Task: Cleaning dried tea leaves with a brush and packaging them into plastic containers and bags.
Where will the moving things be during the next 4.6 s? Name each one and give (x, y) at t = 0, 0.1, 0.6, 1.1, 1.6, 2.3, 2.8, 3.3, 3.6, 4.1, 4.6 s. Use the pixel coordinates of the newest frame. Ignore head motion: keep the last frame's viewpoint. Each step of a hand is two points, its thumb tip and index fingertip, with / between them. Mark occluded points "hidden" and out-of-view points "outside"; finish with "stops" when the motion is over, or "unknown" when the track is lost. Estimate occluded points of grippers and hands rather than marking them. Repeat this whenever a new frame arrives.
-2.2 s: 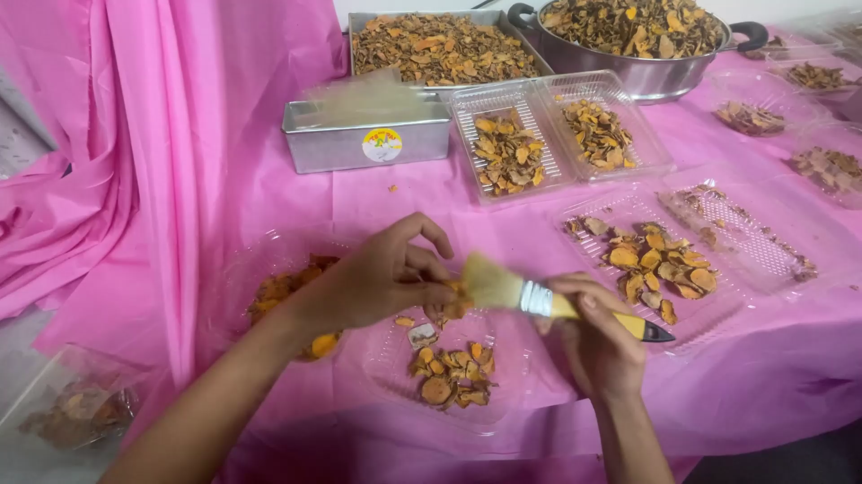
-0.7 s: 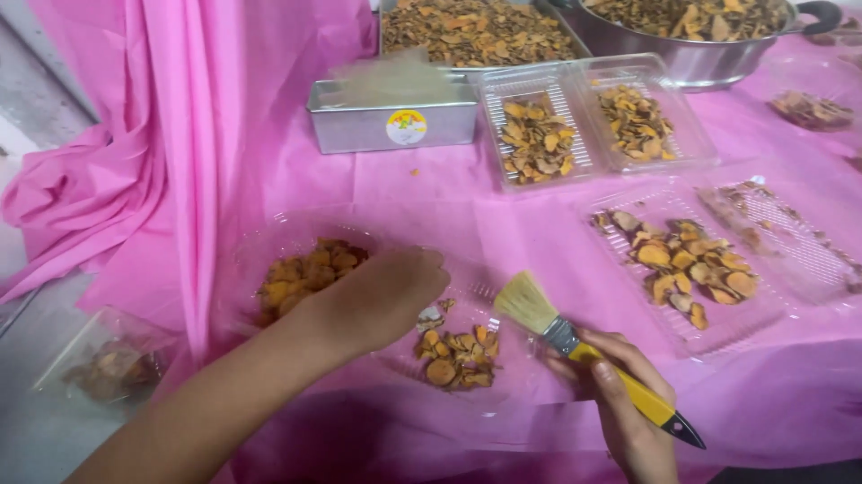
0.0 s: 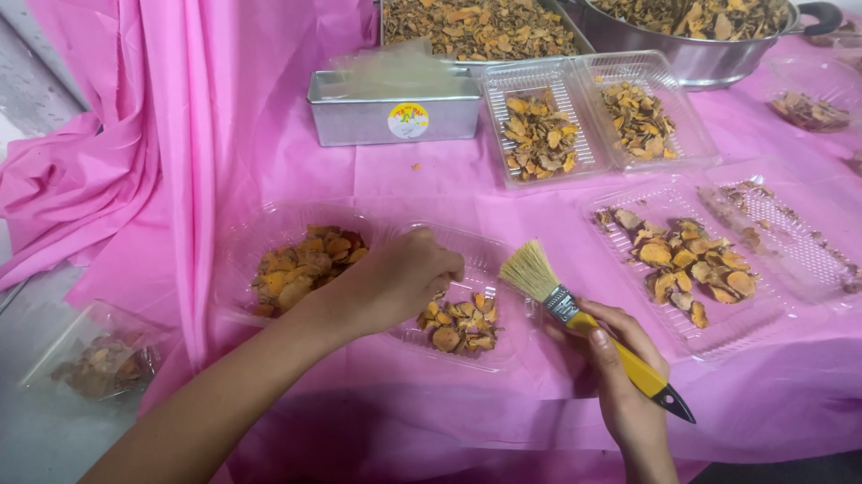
yellow-handled paintbrush: (579, 321) (581, 321) (583, 322) (550, 339) (565, 348) (645, 370) (653, 364) (618, 328) (604, 323) (622, 339) (625, 371)
dried orange-brown slice: hidden hidden (446, 292) (467, 271) (486, 271) (750, 215) hidden hidden hidden hidden hidden
dried orange-brown slice: hidden hidden hidden hidden hidden hidden hidden hidden (495, 273) (504, 276) (667, 229)
left hand: (435, 274)/(417, 289) (435, 283)/(429, 297) (417, 285)/(422, 301) (459, 270)/(473, 263) (472, 272)/(487, 266) (715, 212)/(721, 233) (428, 260)/(439, 265) (478, 252)/(476, 259) (489, 277)/(493, 273) (511, 271)/(496, 265) (671, 227)/(669, 220)
right hand: (598, 329)/(582, 307) (597, 331)/(583, 308) (600, 331)/(585, 309) (563, 339)/(539, 326) (585, 349)/(558, 334) (671, 374)/(649, 349) (682, 366)/(660, 345) (647, 334)/(628, 309) (629, 334)/(611, 310) (648, 348)/(625, 318) (656, 374)/(624, 350)

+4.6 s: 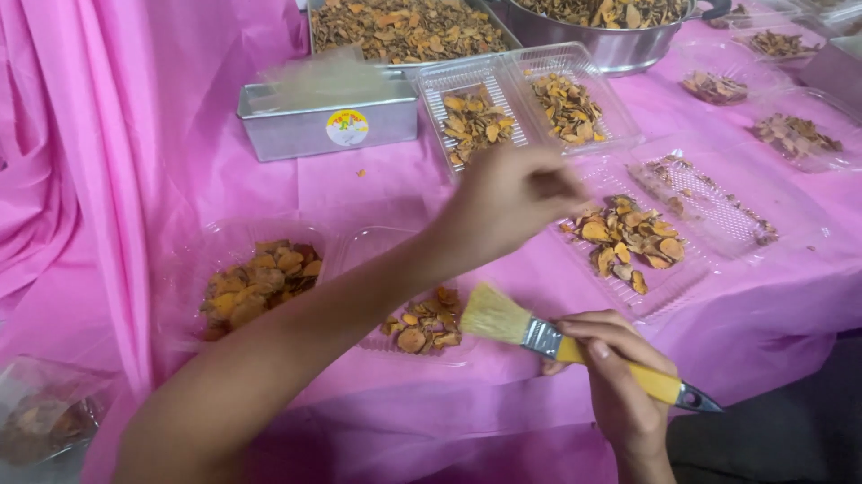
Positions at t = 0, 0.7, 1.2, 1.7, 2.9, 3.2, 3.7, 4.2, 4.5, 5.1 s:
yellow-handled paintbrush: (568, 348) (605, 331) (551, 324) (510, 331) (589, 319) (630, 360) (635, 348) (521, 334) (552, 318) (611, 416)
dried orange-brown slice: hidden hidden (408, 281) (410, 273) (490, 216) (655, 184) hidden hidden hidden hidden
dried orange-brown slice: hidden hidden hidden hidden hidden hidden hidden (420, 279) (443, 288) hidden
left hand: (591, 207)/(588, 200) (424, 351)/(453, 324) (411, 281)/(416, 275) (414, 269)/(421, 258) (489, 207)/(497, 216) (642, 199)/(661, 183) (410, 297)/(406, 310) (411, 279)/(429, 281) (437, 290)/(442, 289) (607, 231)/(610, 221)
right hand: (595, 347)/(566, 328) (632, 332)/(612, 310) (571, 322)/(548, 299) (533, 332)/(508, 315) (616, 323)/(590, 303) (661, 366)/(635, 347) (665, 353)/(643, 331) (542, 332)/(517, 316) (580, 321)/(557, 298) (651, 413)/(618, 393)

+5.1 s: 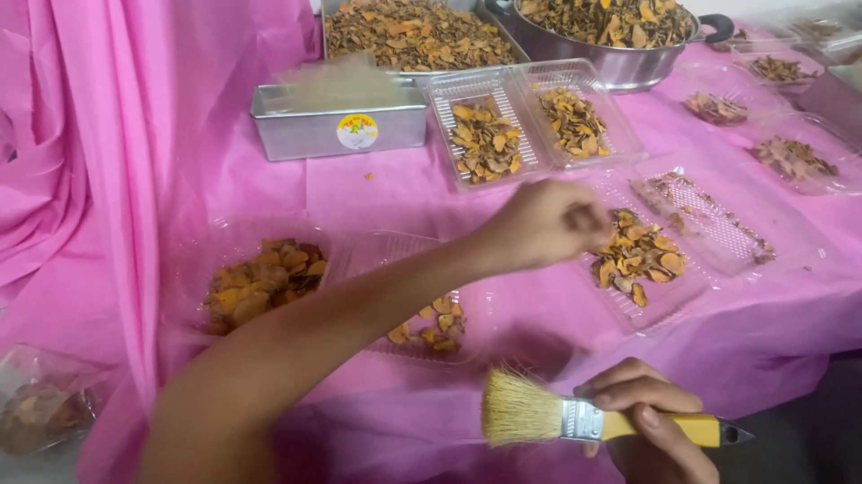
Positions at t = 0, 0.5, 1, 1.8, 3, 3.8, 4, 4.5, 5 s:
yellow-handled paintbrush: (609, 423) (636, 404) (521, 323) (551, 322) (554, 381) (552, 359) (537, 347) (546, 315) (549, 332)
dried orange-brown slice: hidden hidden (420, 280) (436, 284) (559, 224) hidden hidden hidden hidden
dried orange-brown slice: hidden hidden hidden hidden hidden hidden hidden (446, 259) (465, 275)
left hand: (609, 243)/(611, 233) (415, 312)/(416, 318) (424, 269)/(424, 284) (431, 276)/(443, 279) (564, 220)/(549, 235) (355, 277)/(366, 297) (388, 288)/(380, 290) (443, 254)/(446, 262) (464, 271)/(469, 278)
right hand: (647, 421)/(616, 401) (672, 406)/(627, 382) (532, 322)/(516, 305) (573, 321)/(554, 305) (575, 377)/(540, 365) (570, 358)/(546, 339) (553, 345)/(531, 330) (564, 317)/(547, 296) (573, 328)/(550, 314)

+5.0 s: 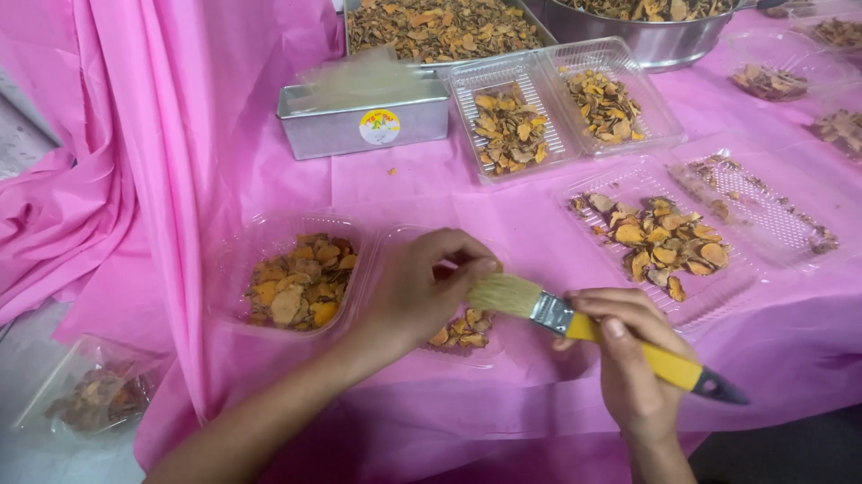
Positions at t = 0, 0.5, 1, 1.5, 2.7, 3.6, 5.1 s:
yellow-handled paintbrush: (582, 327) (619, 386) (653, 366) (566, 316) (792, 329) (543, 324) (594, 378)
dried orange-brown slice: (493, 269) (625, 209) hidden hidden hidden hidden hidden
dried orange-brown slice: hidden hidden hidden hidden hidden (475, 244) (538, 242)
left hand: (492, 264)/(497, 272) (621, 209)/(615, 216) (392, 277)/(398, 300) (464, 266)/(474, 258) (518, 253)/(512, 273) (454, 253)/(477, 240) (534, 252)/(540, 239)
right hand: (607, 323)/(582, 308) (646, 382)/(610, 365) (688, 369)/(654, 349) (591, 322)/(564, 303) (842, 347)/(816, 319) (567, 321)/(541, 308) (620, 373)/(586, 357)

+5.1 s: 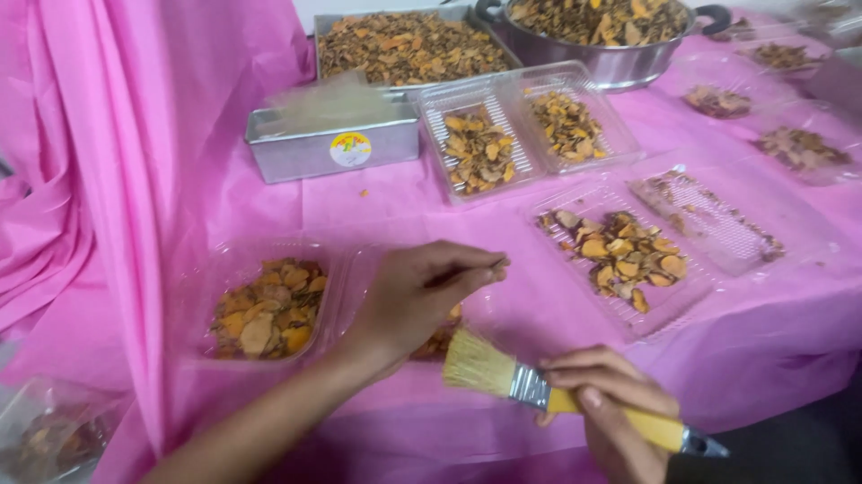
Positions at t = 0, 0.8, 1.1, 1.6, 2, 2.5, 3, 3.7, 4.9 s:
yellow-handled paintbrush: (560, 399) (621, 371) (591, 365) (554, 346) (511, 357) (564, 382) (629, 387) (539, 320) (541, 320)
dried orange-brown slice: hidden hidden hidden (404, 287) (429, 287) (487, 262) hidden hidden hidden
left hand: (497, 276)/(503, 262) (456, 341)/(449, 314) (414, 321)/(426, 321) (399, 289)/(408, 279) (421, 293)/(433, 280) (487, 263)/(491, 258) (454, 247)/(453, 274) (399, 280)/(407, 291) (427, 283)/(439, 275)
right hand: (585, 393)/(553, 378) (651, 375)/(623, 358) (618, 365)/(588, 348) (577, 345)/(552, 329) (530, 352)/(503, 342) (590, 373)/(557, 364) (655, 383)/(621, 371) (560, 316)/(539, 303) (562, 318)/(541, 304)

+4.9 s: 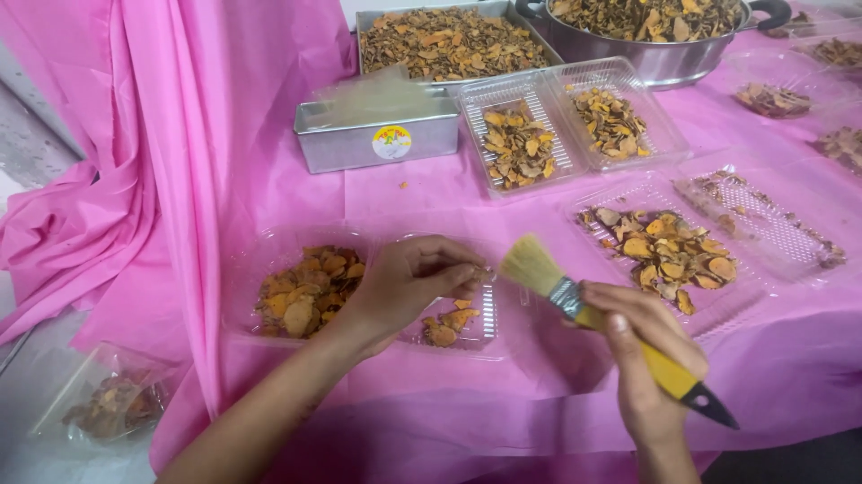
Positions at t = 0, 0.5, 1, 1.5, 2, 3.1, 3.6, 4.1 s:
yellow-handled paintbrush: (590, 315) (594, 334) (617, 338) (655, 372) (679, 360) (583, 356) (636, 327) (693, 393)
dried orange-brown slice: (489, 274) (494, 274) (507, 276) hidden hidden hidden hidden hidden
dried orange-brown slice: hidden hidden hidden hidden hidden (482, 278) (508, 289) (730, 216)
left hand: (473, 273)/(484, 266) (491, 269)/(496, 275) (497, 287)/(503, 270) (712, 148)/(718, 130) (452, 326)/(469, 327) (487, 280)/(487, 269) (503, 293)/(510, 269) (733, 205)/(726, 211)
right hand: (612, 313)/(590, 299) (623, 333)/(594, 321) (654, 336)/(618, 317) (694, 373)/(656, 355) (724, 363)/(678, 340) (612, 358)/(583, 348) (672, 333)/(636, 311) (717, 416)/(727, 392)

